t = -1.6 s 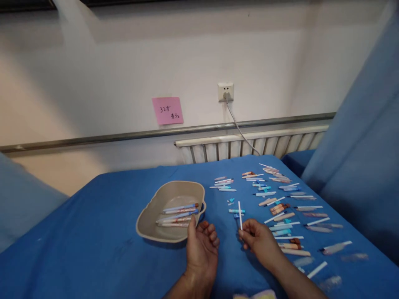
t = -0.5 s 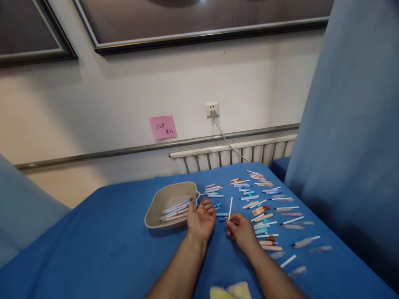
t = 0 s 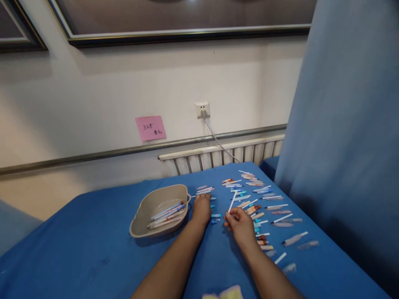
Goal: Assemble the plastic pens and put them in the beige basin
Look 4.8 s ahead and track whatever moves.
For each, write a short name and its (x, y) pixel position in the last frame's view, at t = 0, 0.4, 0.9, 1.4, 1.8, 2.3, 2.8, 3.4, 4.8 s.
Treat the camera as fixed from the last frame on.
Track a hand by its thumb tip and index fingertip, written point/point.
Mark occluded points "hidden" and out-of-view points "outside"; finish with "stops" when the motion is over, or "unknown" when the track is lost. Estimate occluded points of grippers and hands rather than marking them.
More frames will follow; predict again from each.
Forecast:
white pen refill: (232, 203) (235, 202) (236, 207) (236, 205) (234, 206) (229, 210) (235, 216) (236, 216) (223, 230)
pale blue pen grip section: (209, 206) (211, 211) (214, 219) (217, 223) (218, 223) (220, 229) (223, 232) (226, 233) (218, 253)
left hand: (209, 203)/(213, 198) (209, 202)/(209, 200) (209, 226)/(206, 222) (214, 231)/(210, 225) (215, 231)/(211, 225) (218, 234)/(218, 229) (220, 238)/(220, 233) (222, 238)/(222, 235) (222, 236)/(227, 240)
right hand: (225, 212)/(227, 215) (228, 210)/(230, 212) (226, 212)/(228, 214) (227, 213)/(229, 214) (224, 213)/(227, 215) (220, 219)/(222, 222) (234, 212)/(228, 215) (232, 211)/(227, 222) (223, 218)/(219, 219)

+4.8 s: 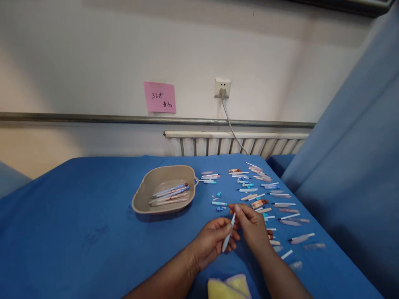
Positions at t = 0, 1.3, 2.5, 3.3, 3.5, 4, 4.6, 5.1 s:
white pen refill: (234, 218) (229, 217) (212, 202) (213, 202) (213, 202) (222, 206) (229, 211) (229, 212)
pale blue pen grip section: (227, 240) (221, 234) (209, 216) (210, 216) (209, 216) (215, 221) hidden hidden
small blue pen clip cap: (220, 209) (220, 209) hidden (226, 215) (226, 215) (225, 215) hidden hidden
left hand: (233, 224)/(236, 228) (229, 216)/(230, 220) (214, 205)/(215, 206) (214, 204)/(215, 205) (214, 203)/(215, 205) (224, 209)/(224, 212) (229, 215)/(228, 218) (229, 216)/(228, 219)
right hand: (236, 206)/(228, 206) (233, 208)/(226, 206) (225, 222)/(219, 221) (232, 212)/(224, 211) (234, 214)/(227, 214) (235, 205)/(232, 206) (237, 207)/(231, 206) (237, 208)/(231, 208)

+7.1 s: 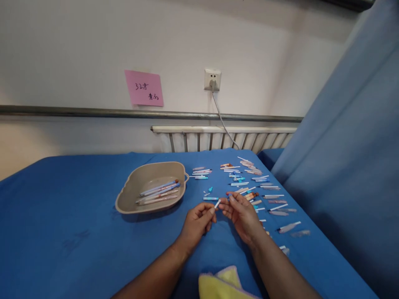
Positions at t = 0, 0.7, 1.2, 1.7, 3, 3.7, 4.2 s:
light blue pen barrel with turquoise end: (211, 199) (211, 199) (211, 199) (211, 199) (234, 196) (232, 198) (230, 200)
small blue pen clip cap: (228, 197) (227, 199) (225, 200) (227, 197) (217, 212) stops
right hand: (230, 197)/(228, 194) (227, 201)/(227, 194) (228, 200)/(225, 193) (230, 198)/(228, 192) (233, 198)/(234, 194) (233, 199)/(236, 188) (229, 202)/(233, 188)

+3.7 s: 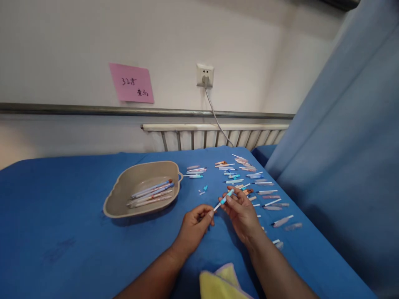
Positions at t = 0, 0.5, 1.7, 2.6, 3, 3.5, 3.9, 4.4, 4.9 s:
pale blue pen grip section: hidden hidden hidden hidden hidden hidden (208, 228) (210, 227) (208, 241)
light blue pen barrel with turquoise end: (227, 197) (225, 199) (225, 199) (228, 195) (231, 200) (226, 207) (224, 211) stops
left hand: (215, 212)/(215, 216) (216, 213)/(215, 216) (216, 213)/(216, 217) (212, 207)/(212, 211) (215, 211)/(216, 214) (218, 215)/(217, 219) (215, 214)/(218, 214) (216, 216)/(218, 214) (221, 220)/(221, 219)
right hand: (228, 197)/(231, 187) (224, 201)/(228, 187) (224, 203)/(227, 188) (232, 193)/(229, 193) (228, 198)/(230, 199) (220, 206)/(224, 207) (218, 211)/(222, 213) (217, 213)/(220, 214) (219, 214)/(225, 217)

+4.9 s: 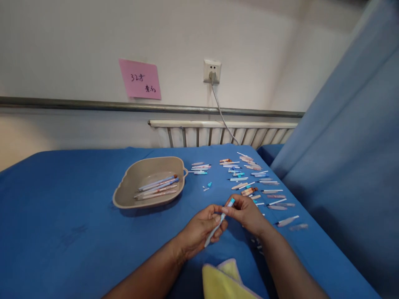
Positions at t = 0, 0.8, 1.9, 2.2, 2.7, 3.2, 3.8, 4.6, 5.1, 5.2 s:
pale blue pen grip section: (211, 235) (206, 236) (211, 212) (211, 212) (210, 215) (210, 218) (211, 220) (212, 221) (215, 223) (215, 224)
light blue pen barrel with turquoise end: (228, 208) (223, 205) (203, 188) (199, 191) (202, 192) (202, 193) (203, 192) (226, 197) stops
left hand: (224, 215)/(224, 215) (222, 210)/(220, 215) (207, 195)/(209, 197) (206, 195)/(205, 198) (207, 196)/(211, 198) (206, 194)/(207, 195) (203, 192)/(211, 193) (223, 211)/(222, 216) (220, 210)/(223, 221) (221, 211)/(223, 220)
right hand: (222, 209)/(228, 212) (220, 206)/(221, 210) (205, 215)/(212, 214) (206, 215)/(212, 217) (206, 216)/(210, 221) (208, 216)/(209, 222) (209, 215)/(206, 221) (220, 202)/(218, 203) (224, 199)/(221, 203) (223, 199)/(221, 203)

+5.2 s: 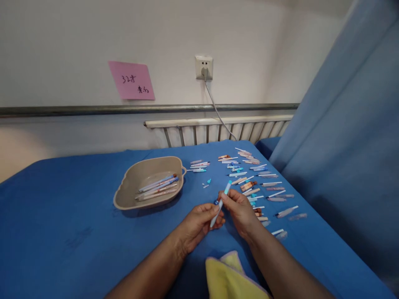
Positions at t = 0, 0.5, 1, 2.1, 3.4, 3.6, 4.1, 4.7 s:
pale blue pen grip section: (214, 219) (216, 221) (218, 221) (201, 209) hidden hidden hidden (203, 197)
light blue pen barrel with turquoise end: (225, 192) (225, 193) (225, 192) (199, 183) (209, 201) (209, 199) (193, 183) (215, 185)
tiny white pen clicker insert: (206, 186) (206, 186) (206, 186) hidden hidden hidden (209, 192) (226, 184)
left hand: (219, 206)/(222, 215) (219, 209)/(224, 216) (222, 211)/(222, 216) (206, 200)/(206, 200) (209, 205)/(211, 197) (209, 204)/(210, 197) (202, 194)/(199, 191) (209, 199)/(210, 191)
right hand: (221, 195)/(220, 199) (224, 194)/(221, 199) (222, 196)/(218, 199) (218, 191)/(216, 190) (209, 192)/(208, 191) (211, 192)/(210, 192) (214, 193)/(213, 191) (228, 183)/(226, 186)

